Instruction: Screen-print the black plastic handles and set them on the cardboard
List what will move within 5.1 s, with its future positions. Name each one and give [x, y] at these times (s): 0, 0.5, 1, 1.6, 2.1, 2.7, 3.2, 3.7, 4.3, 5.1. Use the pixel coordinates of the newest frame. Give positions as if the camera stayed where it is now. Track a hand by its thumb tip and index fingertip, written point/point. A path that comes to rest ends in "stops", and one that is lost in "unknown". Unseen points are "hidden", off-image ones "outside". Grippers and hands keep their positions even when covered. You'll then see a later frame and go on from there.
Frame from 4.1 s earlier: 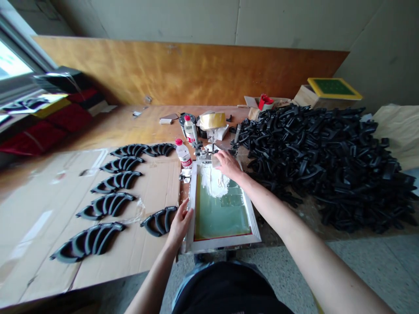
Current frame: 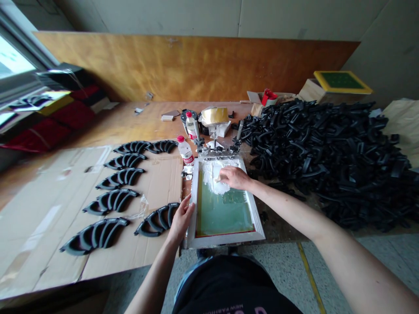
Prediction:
screen-printing frame with green mesh: [224, 201] [226, 164] [219, 155] [219, 155] [225, 153] [224, 202] [222, 201] [224, 200] [233, 154] [219, 154]
small wooden squeegee: [218, 175] [222, 141] [222, 141] [222, 141] [222, 141] [222, 141] [223, 185] [219, 164] [219, 142] [219, 142]
nested bunch of black handles: [158, 220] [158, 220] [158, 220] [158, 220] [158, 220] [158, 220] [158, 220] [158, 220] [158, 220] [128, 231]
curved black plastic handle: [147, 228] [147, 228] [147, 228] [147, 228] [147, 228] [147, 228] [147, 228] [147, 228] [143, 232] [136, 239]
curved black plastic handle: hidden [225, 183] [190, 218] [140, 240] [138, 239] [136, 239] [136, 239] [136, 239] [136, 239] [123, 253]
curved black plastic handle: hidden hidden hidden [270, 178] [223, 183] hidden hidden hidden [224, 183] [139, 256]
left hand: [195, 203]/[192, 196] [177, 161]/[183, 159] [188, 216]/[196, 218] [145, 233]/[149, 242] [168, 157]/[182, 164] [194, 205]/[192, 197] [196, 206]/[194, 199] [192, 203]/[190, 195] [172, 158]/[184, 158] [132, 252]/[144, 261]
right hand: [221, 181]/[219, 180] [244, 164]/[242, 162] [225, 197]/[222, 197] [272, 179]/[266, 177] [225, 187]/[220, 184] [243, 162]/[244, 152] [224, 186]/[224, 188] [219, 168]/[214, 158] [235, 182]/[232, 178] [162, 230]/[163, 222]

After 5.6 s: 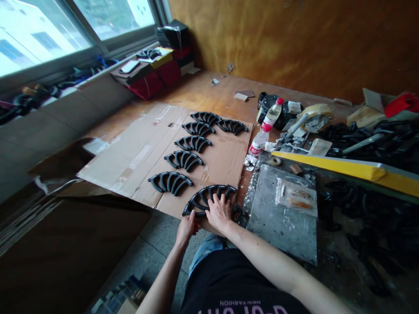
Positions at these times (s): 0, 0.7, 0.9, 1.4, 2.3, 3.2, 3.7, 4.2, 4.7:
screen-printing frame with green mesh: [347, 168] [347, 168] [347, 168] [347, 168] [347, 168] [347, 168] [309, 225] [297, 217] [306, 221]
small wooden squeegee: [319, 148] [319, 148] [319, 148] [319, 148] [319, 148] [319, 148] [319, 148] [307, 201] [314, 185]
nested bunch of black handles: [208, 198] [220, 155] [225, 137] [226, 133] [235, 140] stops
curved black plastic handle: [200, 202] [215, 159] [221, 139] [221, 133] hidden hidden [239, 142] stops
curved black plastic handle: [192, 209] [207, 160] [214, 138] [215, 132] hidden hidden [236, 142] stops
curved black plastic handle: [196, 217] [200, 185] [200, 181] [204, 180] [237, 198] stops
curved black plastic handle: hidden hidden hidden hidden [340, 202] [304, 198] hidden hidden hidden
left hand: [194, 209]/[199, 221] [203, 189]/[205, 199] [205, 188]/[205, 198] [205, 188]/[205, 199] [216, 197]/[213, 203] [276, 172]/[270, 171] [280, 199]/[271, 191] [269, 203]/[260, 191] [273, 203]/[261, 189]
right hand: [207, 211]/[209, 202] [218, 172]/[218, 166] [223, 150]/[224, 147] [223, 148]/[223, 140] [334, 212]/[339, 200] [293, 206]/[294, 188] [359, 191]/[362, 183] [308, 200]/[304, 201] [307, 191]/[304, 183]

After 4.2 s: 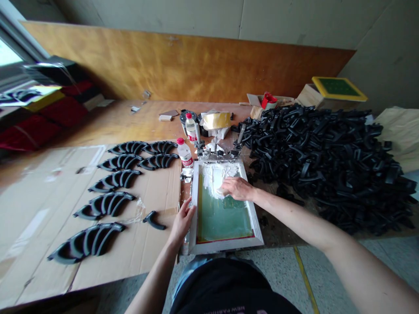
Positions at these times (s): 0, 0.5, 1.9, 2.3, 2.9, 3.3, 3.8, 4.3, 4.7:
screen-printing frame with green mesh: [225, 205] [226, 205] [230, 162] [230, 162] [228, 179] [225, 205] [222, 203] [221, 205] [234, 170]
small wooden squeegee: [223, 188] [218, 174] [222, 147] [222, 147] [222, 147] [222, 147] [222, 190] [217, 171] [221, 148]
curved black plastic handle: hidden hidden [262, 181] [223, 189] hidden hidden hidden hidden [223, 187]
right hand: [226, 187]/[224, 189] [222, 180]/[217, 175] [261, 186]/[257, 178] [229, 190]/[222, 187] [225, 188]/[224, 182] [241, 160]/[242, 150] [227, 189]/[225, 192] [220, 175]/[215, 168] [246, 165]/[246, 162]

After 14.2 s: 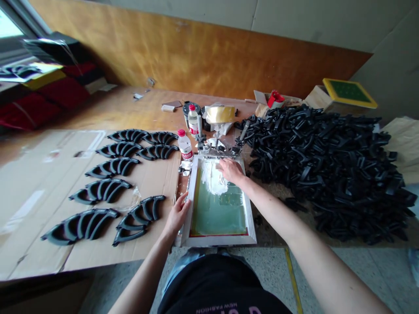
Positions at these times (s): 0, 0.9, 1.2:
screen-printing frame with green mesh: [219, 199] [222, 200] [239, 155]
small wooden squeegee: [221, 167] [222, 153] [221, 140]
left hand: [192, 200]/[190, 194] [181, 188]/[187, 185] [176, 154]/[186, 151]
right hand: [220, 171]/[219, 168] [229, 153]/[227, 141] [241, 170]/[240, 166]

